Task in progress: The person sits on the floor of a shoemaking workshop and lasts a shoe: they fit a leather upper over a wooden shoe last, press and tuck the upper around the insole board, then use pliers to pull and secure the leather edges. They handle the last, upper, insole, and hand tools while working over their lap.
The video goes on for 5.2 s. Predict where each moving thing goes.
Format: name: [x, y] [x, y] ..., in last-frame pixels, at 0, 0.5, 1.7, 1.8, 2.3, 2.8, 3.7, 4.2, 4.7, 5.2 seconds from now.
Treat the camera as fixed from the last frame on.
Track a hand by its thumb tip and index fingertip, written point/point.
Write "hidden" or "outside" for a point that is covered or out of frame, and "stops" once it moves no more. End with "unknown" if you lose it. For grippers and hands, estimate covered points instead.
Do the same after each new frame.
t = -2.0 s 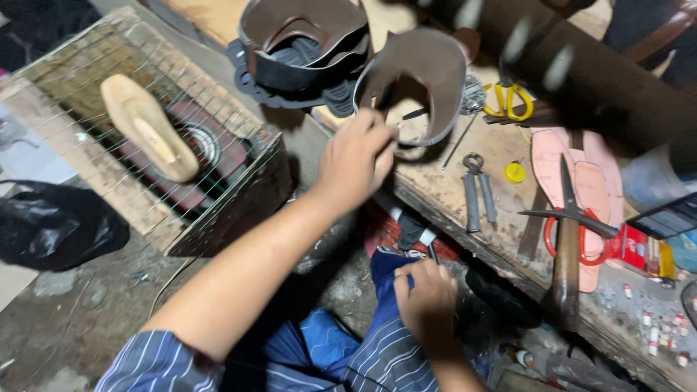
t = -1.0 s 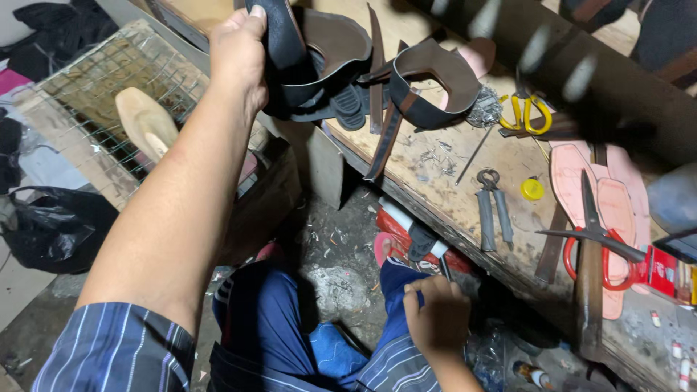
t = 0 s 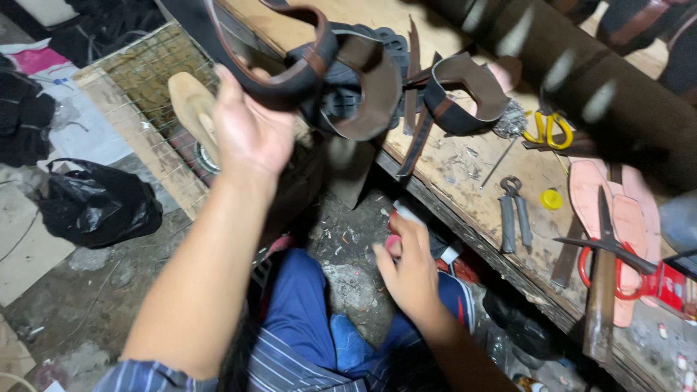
black leather shoe upper with brown trim: [261, 49] [18, 152] [304, 337] [307, 340] [41, 250] [156, 203] [152, 189] hidden hidden hidden
black leather shoe upper with brown trim: [357, 87] [334, 97] [470, 86] stops
left hand: [217, 68]/[243, 60] outside/[4, 225] [239, 325]/[262, 326] [240, 321]/[263, 326] [57, 309]/[71, 303] [168, 203]/[175, 205] [170, 195]/[174, 200] [182, 174]/[186, 172] [177, 185]/[185, 186] [171, 174]/[179, 174]
right hand: [378, 250]/[395, 219] [362, 180]/[352, 165] [373, 275]/[366, 267] [372, 278]/[363, 269] [410, 304]/[419, 289] [400, 286]/[410, 282] [395, 278]/[405, 275] [387, 272]/[398, 269] [385, 269]/[395, 266] [377, 267]/[389, 264]

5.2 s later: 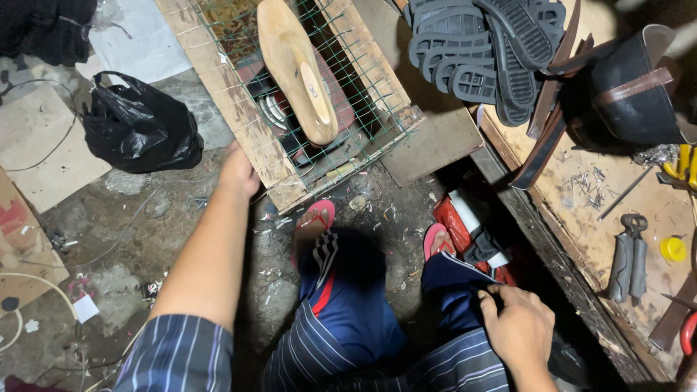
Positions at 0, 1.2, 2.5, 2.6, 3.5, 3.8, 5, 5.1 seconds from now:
black leather shoe upper with brown trim: hidden [375, 302] outside outside [512, 381] [508, 379] outside outside
wooden shoe last with pink insole: [297, 71] [297, 71] [271, 101] [292, 120] [373, 222] [369, 226] [364, 238] [363, 238]
left hand: [254, 129]/[260, 129] [297, 383]/[313, 318] [295, 200]/[319, 151] [313, 261]/[352, 194] [379, 311]/[411, 275] [379, 309]/[409, 275] [370, 310]/[401, 283] [367, 308]/[398, 281]
right hand: [482, 295]/[493, 293] [468, 368]/[459, 331] outside outside outside outside outside outside

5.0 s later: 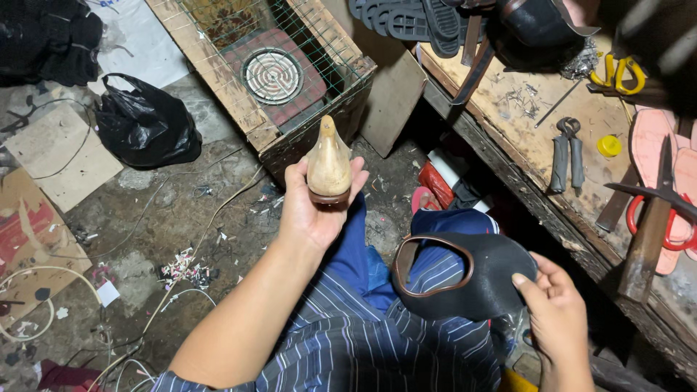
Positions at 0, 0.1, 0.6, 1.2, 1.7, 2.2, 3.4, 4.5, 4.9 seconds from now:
black leather shoe upper with brown trim: [466, 277] [482, 282] [668, 230] [575, 136] [575, 136] [575, 136] [575, 136] [569, 192] [440, 236]
wooden shoe last with pink insole: [329, 163] [328, 164] [355, 176] [371, 206] [362, 237] [397, 259] [406, 260] [437, 237] [416, 236]
hammer with wooden handle: [647, 237] [647, 237] [652, 228] [658, 217] [668, 230] [439, 246] [653, 219] [654, 229] [655, 233]
left hand: [306, 158]/[333, 147] [304, 158]/[333, 147] [333, 171]/[349, 158] [346, 224]/[348, 186] [324, 214]/[317, 176] [388, 233]/[390, 213] [364, 235]/[364, 214] [371, 201]/[369, 179] [356, 215]/[363, 206]
right hand: [523, 278]/[533, 256] [541, 288]/[541, 267] outside [608, 238]/[638, 231] [635, 257]/[669, 250] [439, 271]/[441, 239] [637, 243]/[673, 223] [628, 239]/[618, 216] [504, 279]/[496, 247]

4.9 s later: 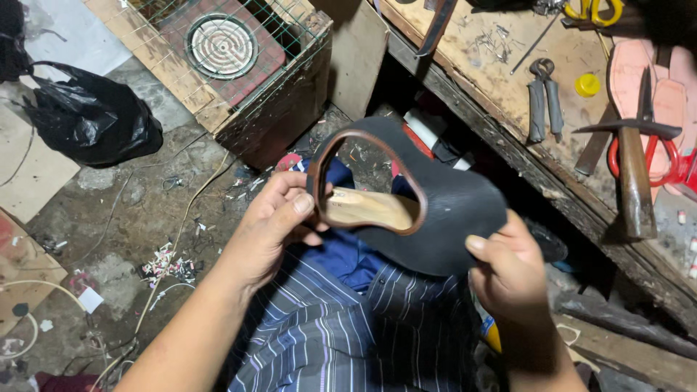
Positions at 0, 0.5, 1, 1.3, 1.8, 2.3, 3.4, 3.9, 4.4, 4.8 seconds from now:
black leather shoe upper with brown trim: [412, 203] [376, 215] [367, 208] [381, 218] [372, 220] [391, 204] [398, 202] [400, 204] [434, 224] [405, 239]
wooden shoe last with pink insole: [368, 209] [368, 209] [368, 209] [375, 209] [364, 208] [388, 196] [386, 186] [386, 187] [419, 241] [439, 369]
left hand: [307, 193]/[319, 181] [318, 205]/[315, 191] [298, 184]/[303, 183] [310, 183]/[301, 176] [304, 198]/[300, 185] [322, 180]/[328, 183] [323, 178]/[332, 178] [324, 179]/[332, 179] [360, 248]/[379, 213] [445, 195]/[438, 164]
right hand: [477, 243]/[467, 210] [451, 233]/[451, 224] [449, 228]/[448, 223] [455, 227]/[456, 229] [445, 228]/[449, 228] [468, 203]/[471, 204] [467, 204]/[472, 204] [473, 203]/[474, 203] [509, 167]/[506, 168] [454, 140]/[454, 134]

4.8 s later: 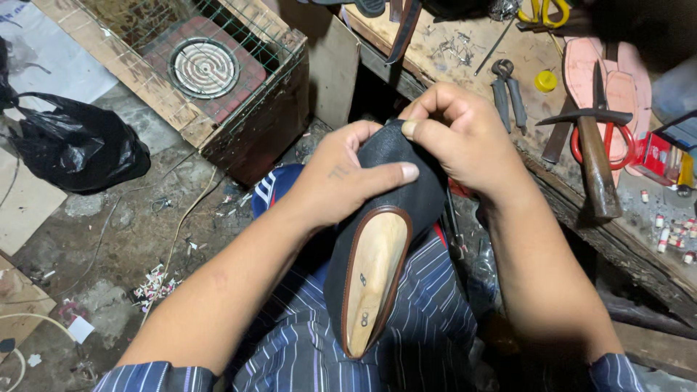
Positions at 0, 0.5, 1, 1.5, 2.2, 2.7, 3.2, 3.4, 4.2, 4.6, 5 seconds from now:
black leather shoe upper with brown trim: [383, 229] [371, 223] [298, 175] [291, 169] [296, 174] [311, 181] [309, 192] [303, 192] [302, 189] [297, 181] [298, 185]
wooden shoe last with pink insole: [375, 278] [367, 279] [295, 176] [300, 182] [276, 170] [298, 178] [303, 188] [303, 188] [307, 186] [304, 184] [306, 190]
left hand: [405, 174]/[399, 149] [383, 152]/[379, 149] [257, 110]/[270, 113] [243, 117]/[253, 114] [239, 139]/[258, 130] [257, 146]/[278, 138] [289, 126]/[301, 131] [284, 127]/[294, 133] [260, 151]/[274, 150] [247, 152]/[258, 149] [250, 152]/[259, 151]
right hand: [411, 127]/[411, 123] [390, 124]/[386, 114] [360, 217]/[343, 223] [348, 222]/[340, 209] [326, 235]/[326, 211] [320, 234]/[320, 210] [308, 263]/[302, 246] [329, 251]/[325, 238] [318, 232]/[342, 195] [351, 213]/[360, 193] [348, 219]/[350, 195]

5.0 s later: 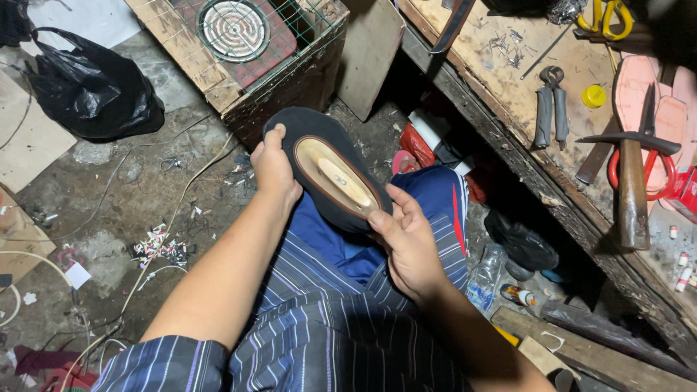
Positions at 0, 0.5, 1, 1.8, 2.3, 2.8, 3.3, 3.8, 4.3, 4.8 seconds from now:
black leather shoe upper with brown trim: [327, 169] [322, 178] [323, 188] [325, 184] [331, 196] [359, 210] [356, 145] [411, 189] [399, 216] [410, 212]
wooden shoe last with pink insole: [335, 175] [316, 174] [320, 183] [322, 178] [330, 226] [352, 251] [353, 211] [401, 202] [395, 229] [405, 223]
left hand: [279, 127]/[289, 126] [287, 123]/[299, 128] [301, 126]/[308, 134] [296, 125]/[304, 131] [318, 129]/[322, 132] [376, 147]/[372, 146] [375, 140]/[349, 121] [411, 216]/[398, 168] [415, 202]/[411, 187] [420, 212]/[416, 173]
right hand: [378, 214]/[381, 188] [371, 214]/[358, 217] [353, 214]/[332, 213] [348, 242]/[367, 211] [363, 217]/[373, 202] [389, 133]/[387, 134] [409, 151]/[412, 128] [430, 194]/[428, 182] [439, 187]/[429, 179] [449, 172]/[445, 171]

